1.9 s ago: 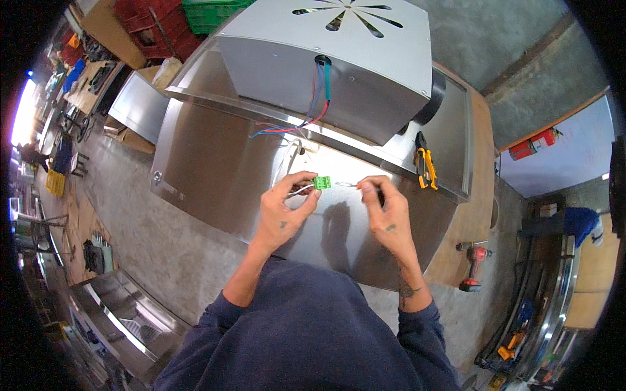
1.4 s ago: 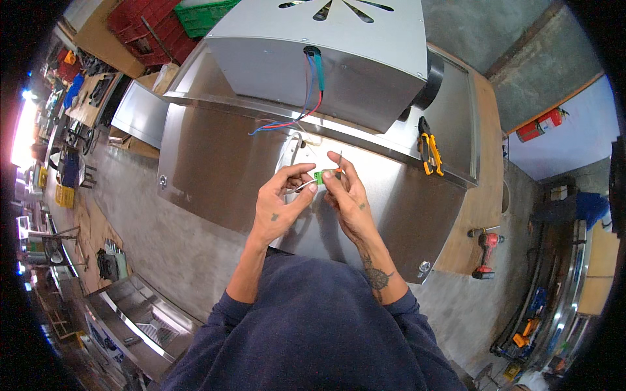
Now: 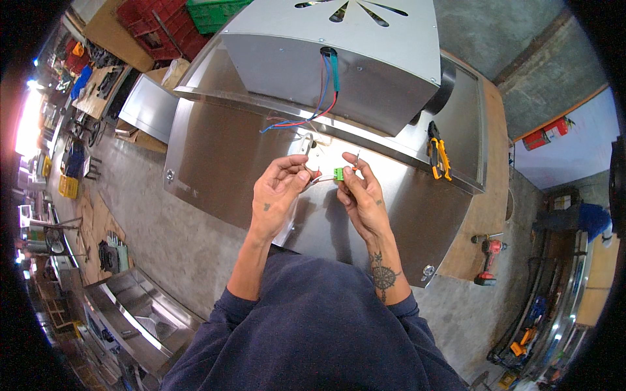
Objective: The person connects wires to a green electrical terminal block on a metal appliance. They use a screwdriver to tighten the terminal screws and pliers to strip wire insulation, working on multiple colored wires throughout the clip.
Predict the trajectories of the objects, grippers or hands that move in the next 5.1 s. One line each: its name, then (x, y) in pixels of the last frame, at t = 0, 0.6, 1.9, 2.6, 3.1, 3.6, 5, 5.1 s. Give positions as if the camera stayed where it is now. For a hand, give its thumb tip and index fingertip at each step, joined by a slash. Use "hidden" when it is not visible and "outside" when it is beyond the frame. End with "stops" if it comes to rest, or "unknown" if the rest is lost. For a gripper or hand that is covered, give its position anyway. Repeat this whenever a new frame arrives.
green terminal block: (339, 174) (336, 173) (329, 180) (330, 188) (330, 193) (331, 178) (332, 173) (332, 173)
small black and orange screwdriver: (354, 168) (352, 165) (355, 180) (334, 182) (356, 176) (350, 176) stops
left hand: (303, 173)/(304, 161) (306, 187)/(306, 182) (311, 180)/(311, 170) (313, 184)/(295, 170) (317, 188)/(303, 177) (309, 184)/(302, 170) (316, 185)/(304, 173) (316, 185)/(304, 173)
right hand: (346, 170)/(343, 157) (344, 167)/(341, 154) (333, 175)/(341, 154) (327, 189)/(322, 176) (337, 168)/(338, 178) (337, 174)/(335, 170) (333, 173)/(329, 160) (333, 173)/(329, 161)

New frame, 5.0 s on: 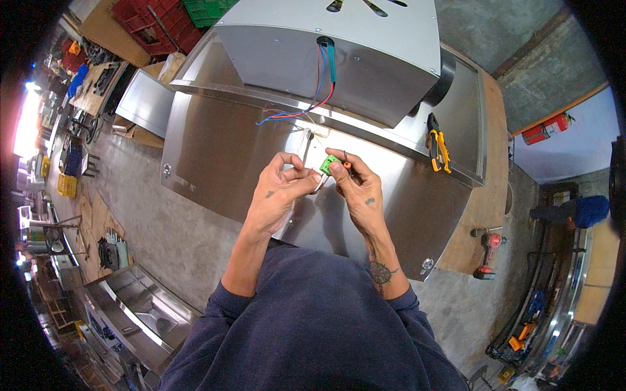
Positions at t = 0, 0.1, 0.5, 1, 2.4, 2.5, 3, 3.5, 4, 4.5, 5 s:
green terminal block: (330, 164) (330, 164) (329, 164) (329, 164) (333, 161) (334, 161) (334, 179) (333, 187) (333, 195) (334, 195) (326, 192)
small black and orange screwdriver: (347, 166) (347, 166) (348, 166) (348, 167) (354, 163) (354, 164) (359, 174) (344, 181) (350, 176) (344, 182) (349, 176)
white electrical cable: (306, 148) (306, 148) (307, 148) (306, 148) (307, 145) (306, 146) (305, 145) (306, 146) (301, 143) (303, 145) (279, 153)
left hand: (314, 177)/(301, 164) (314, 177)/(301, 164) (315, 175)/(302, 162) (317, 174)/(305, 164) (322, 176)/(310, 161) (322, 176)/(309, 161) (315, 175)/(302, 158) (316, 179)/(301, 162) (320, 182)/(303, 168) (317, 179)/(299, 165) (320, 182)/(313, 175)
right hand: (331, 164)/(327, 152) (331, 164)/(327, 152) (329, 166)/(325, 153) (328, 168)/(325, 154) (334, 161)/(332, 150) (335, 161)/(332, 151) (338, 170)/(335, 155) (335, 187)/(328, 173) (332, 186)/(333, 180) (330, 189)/(326, 175) (329, 177)/(331, 181)

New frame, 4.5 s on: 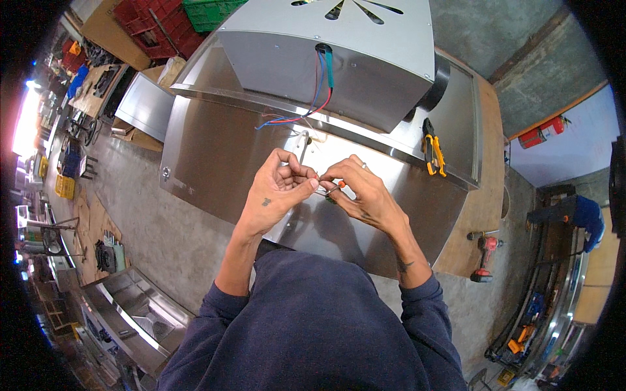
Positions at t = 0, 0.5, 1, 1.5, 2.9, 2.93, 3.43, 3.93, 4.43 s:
green terminal block: (331, 197) (323, 195) (326, 186) (325, 191) (326, 170) (326, 171) (324, 167) stops
small black and orange screwdriver: (340, 185) (346, 180) (351, 177) (347, 180) (351, 171) stops
white electrical cable: (301, 149) (278, 157) (293, 149) (278, 155) (303, 156) (303, 156) (303, 152) stops
left hand: (314, 182)/(297, 168) (317, 186)/(310, 179) (314, 179)/(297, 171) (316, 183)/(307, 177) (311, 180)/(296, 169) (311, 180)/(295, 169) (312, 175)/(296, 165) (315, 176)/(296, 166) (317, 176)/(301, 164)
right hand: (327, 192)/(323, 178) (326, 181)/(328, 185) (331, 174)/(332, 160) (326, 176)/(330, 181) (332, 166)/(332, 164) (332, 166)/(332, 164) (330, 163)/(331, 161) stops

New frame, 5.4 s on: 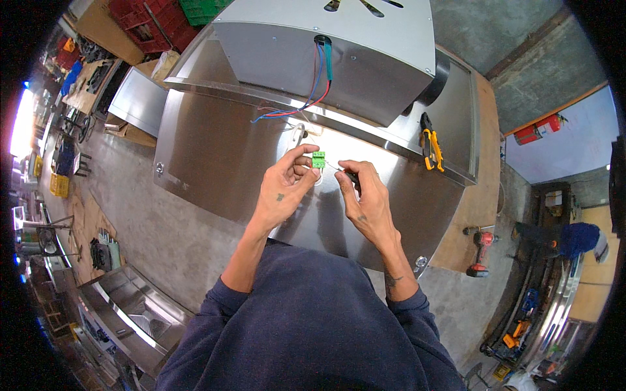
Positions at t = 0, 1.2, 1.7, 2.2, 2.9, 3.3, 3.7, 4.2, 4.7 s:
small black and orange screwdriver: (347, 174) (344, 174) (330, 174) (333, 174) (330, 171) (332, 172) (333, 173) stops
white electrical cable: (295, 140) (287, 145) (279, 149) (280, 149) (280, 147) (278, 148) (277, 148) (274, 153) (273, 155)
right hand: (339, 175)/(341, 164) (339, 187)/(331, 170) (332, 186)/(337, 179) (335, 180)/(341, 175) (336, 178)/(346, 173) (336, 178)/(348, 179) (337, 186)/(342, 176) (331, 181)/(345, 185) (335, 185)/(340, 182)

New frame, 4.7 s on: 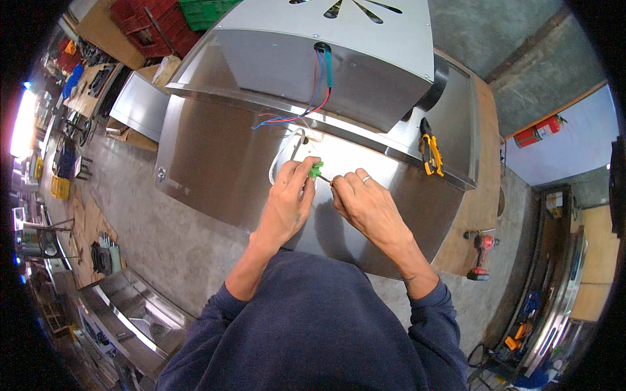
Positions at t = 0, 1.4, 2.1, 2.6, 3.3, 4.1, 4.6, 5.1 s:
green terminal block: (315, 169) (327, 176) (326, 179) (331, 178) (326, 172) (329, 165) stops
small black and orange screwdriver: (331, 183) (339, 185) (339, 186) (337, 184) (342, 168) (348, 165) stops
white electrical cable: (274, 161) (281, 164) (279, 166) (281, 165) (297, 151) stops
left hand: (310, 181)/(317, 158) (322, 188)/(328, 164) (320, 190)/(328, 167) (324, 189)/(334, 166) (327, 184)/(328, 158) (321, 177)/(312, 163) (324, 178)/(315, 166) (318, 175)/(315, 167)
right hand: (336, 191)/(341, 188) (341, 196)/(346, 188) (342, 181)/(335, 196) (335, 193)/(342, 188) (332, 167)/(328, 167) (334, 161)/(330, 165) stops

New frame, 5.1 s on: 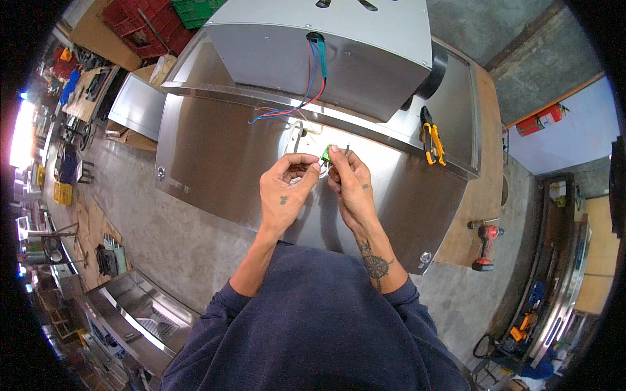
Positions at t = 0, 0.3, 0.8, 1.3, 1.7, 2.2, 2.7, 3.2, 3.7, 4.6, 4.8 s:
small black and orange screwdriver: (346, 152) (347, 152) (347, 151) (350, 153) (348, 157) (355, 158) (346, 173) (348, 173) (349, 173) (336, 174) (341, 175)
white electrical cable: (295, 142) (296, 141) (296, 141) (297, 139) (298, 138) (297, 138) (294, 141) (293, 141) (285, 144) (276, 151) (278, 152)
left hand: (316, 167)/(314, 159) (317, 167)/(315, 162) (317, 167)/(315, 163) (323, 166)/(317, 157) (324, 167)/(316, 155) (325, 171)/(321, 147) (320, 170)/(320, 145) (321, 171)/(321, 145) (322, 173)/(325, 147) (322, 175)/(329, 151) (321, 176)/(328, 153)
right hand: (333, 148)/(329, 157) (333, 148)/(329, 155) (335, 148)/(329, 156) (335, 146)/(333, 153) (329, 149)/(330, 152) (353, 158)/(349, 151) (341, 180)/(341, 167) (343, 181)/(339, 166) (348, 185)/(336, 168) (334, 182)/(343, 177) (338, 181)/(346, 176)

